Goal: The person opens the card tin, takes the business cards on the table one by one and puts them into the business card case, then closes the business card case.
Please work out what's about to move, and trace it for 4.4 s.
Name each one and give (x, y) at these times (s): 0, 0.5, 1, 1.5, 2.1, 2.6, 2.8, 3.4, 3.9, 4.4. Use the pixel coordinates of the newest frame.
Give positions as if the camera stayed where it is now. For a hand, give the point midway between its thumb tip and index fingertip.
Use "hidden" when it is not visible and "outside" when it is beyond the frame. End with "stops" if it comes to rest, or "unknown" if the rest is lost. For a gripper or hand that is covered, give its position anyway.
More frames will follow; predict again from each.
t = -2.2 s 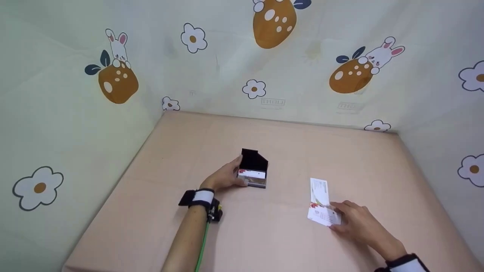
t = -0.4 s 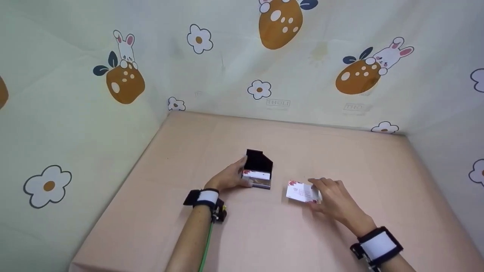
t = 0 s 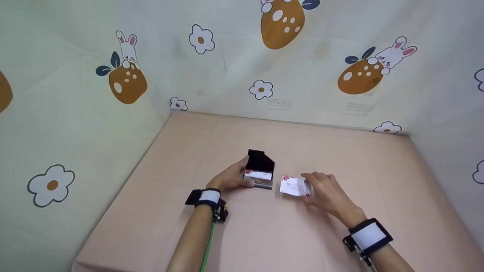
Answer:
white business card with red flowers: (295, 187) (286, 180) (279, 177) (272, 172) (262, 170) (260, 169) stops
right hand: (300, 189) (291, 184) (282, 179) (275, 176) (266, 172) (265, 172) (263, 172) stops

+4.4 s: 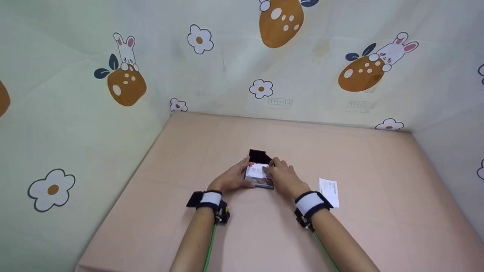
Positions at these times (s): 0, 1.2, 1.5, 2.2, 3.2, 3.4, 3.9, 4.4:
right hand: (263, 175) (265, 185) (268, 185) (286, 180) (311, 190) (313, 191) (320, 195) (326, 199)

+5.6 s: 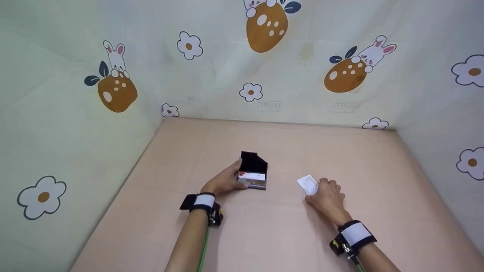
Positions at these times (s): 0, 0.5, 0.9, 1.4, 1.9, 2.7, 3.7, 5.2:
white business card with green curve: (310, 186) (308, 185) (305, 179) (289, 171) (279, 170) (265, 169) (253, 170) (250, 173)
right hand: (313, 195) (312, 195) (310, 185) (294, 176) (284, 173) (270, 171) (256, 171) (257, 181)

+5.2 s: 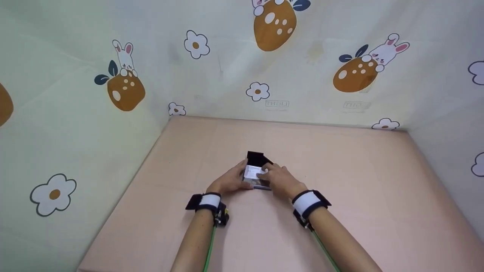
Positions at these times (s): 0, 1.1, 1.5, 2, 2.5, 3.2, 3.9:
left hand: (249, 173) (248, 173) (249, 173) (248, 172) (247, 169) (239, 165) (243, 175)
right hand: (263, 182) (262, 184) (263, 186) (268, 179) (277, 168) (276, 171) (272, 184)

